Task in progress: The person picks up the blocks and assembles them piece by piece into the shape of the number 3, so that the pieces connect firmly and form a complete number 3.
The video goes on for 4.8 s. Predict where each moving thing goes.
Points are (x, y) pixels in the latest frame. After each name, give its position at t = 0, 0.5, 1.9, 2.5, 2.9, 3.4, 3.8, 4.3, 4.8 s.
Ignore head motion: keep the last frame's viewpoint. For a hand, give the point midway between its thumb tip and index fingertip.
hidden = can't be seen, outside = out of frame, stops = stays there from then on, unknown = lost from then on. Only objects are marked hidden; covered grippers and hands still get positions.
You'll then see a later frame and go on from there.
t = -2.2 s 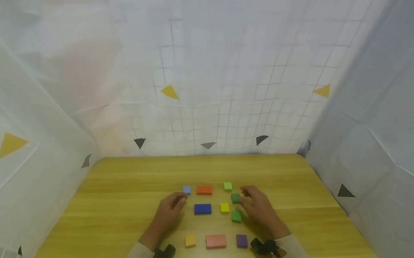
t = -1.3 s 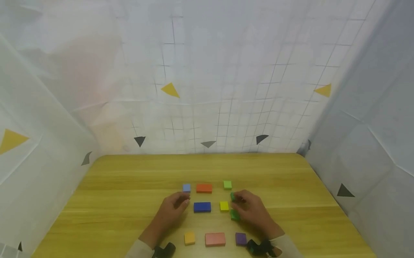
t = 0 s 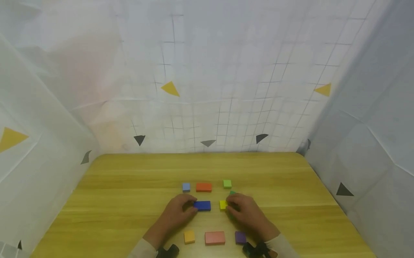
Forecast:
dark green square block: (233, 193) (233, 193) (233, 193) (233, 195) (233, 196) (233, 196) (229, 198) (228, 198) (226, 198)
right hand: (230, 206) (228, 207) (225, 208) (230, 202) (240, 196) (239, 198) (237, 200) (234, 201) (232, 201)

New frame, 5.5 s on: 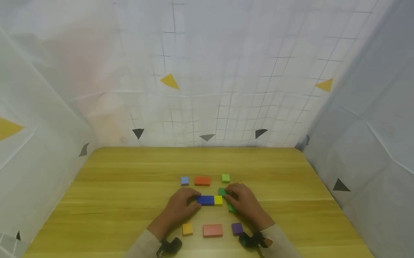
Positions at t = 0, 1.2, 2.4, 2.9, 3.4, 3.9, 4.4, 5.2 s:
right hand: (229, 194) (233, 196) (237, 208) (236, 209) (237, 209) (236, 211) (235, 211) (233, 211)

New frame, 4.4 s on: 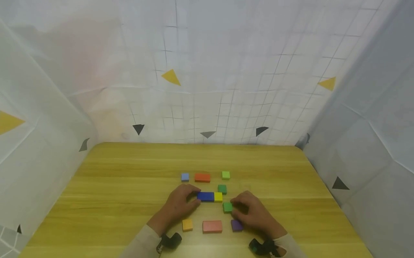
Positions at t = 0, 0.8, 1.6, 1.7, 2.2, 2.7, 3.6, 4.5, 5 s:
right hand: (235, 208) (233, 208) (232, 207) (232, 207) (232, 207) (235, 209) (242, 222) stops

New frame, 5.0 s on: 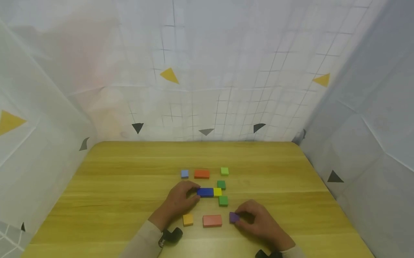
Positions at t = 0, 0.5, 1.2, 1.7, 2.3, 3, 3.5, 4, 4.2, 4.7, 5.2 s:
purple square block: (234, 217) (233, 215) (230, 215) (228, 214) (227, 214) stops
right hand: (240, 219) (238, 218) (236, 218) (234, 218) (233, 218) stops

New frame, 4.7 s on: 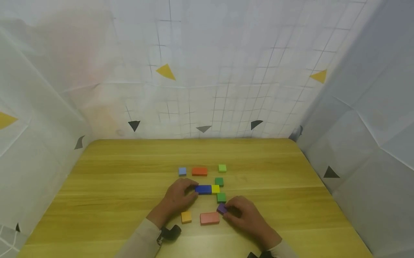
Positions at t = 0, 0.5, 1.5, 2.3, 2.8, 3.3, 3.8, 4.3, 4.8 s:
left hand: (203, 190) (201, 190) (195, 196) (197, 208) (207, 216) stops

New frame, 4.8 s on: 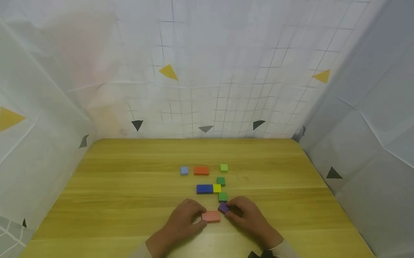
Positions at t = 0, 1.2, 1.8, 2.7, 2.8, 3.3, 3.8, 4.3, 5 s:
left hand: (211, 217) (211, 215) (212, 215) (208, 213) (207, 213) (203, 215) (200, 215) (192, 217) (193, 217)

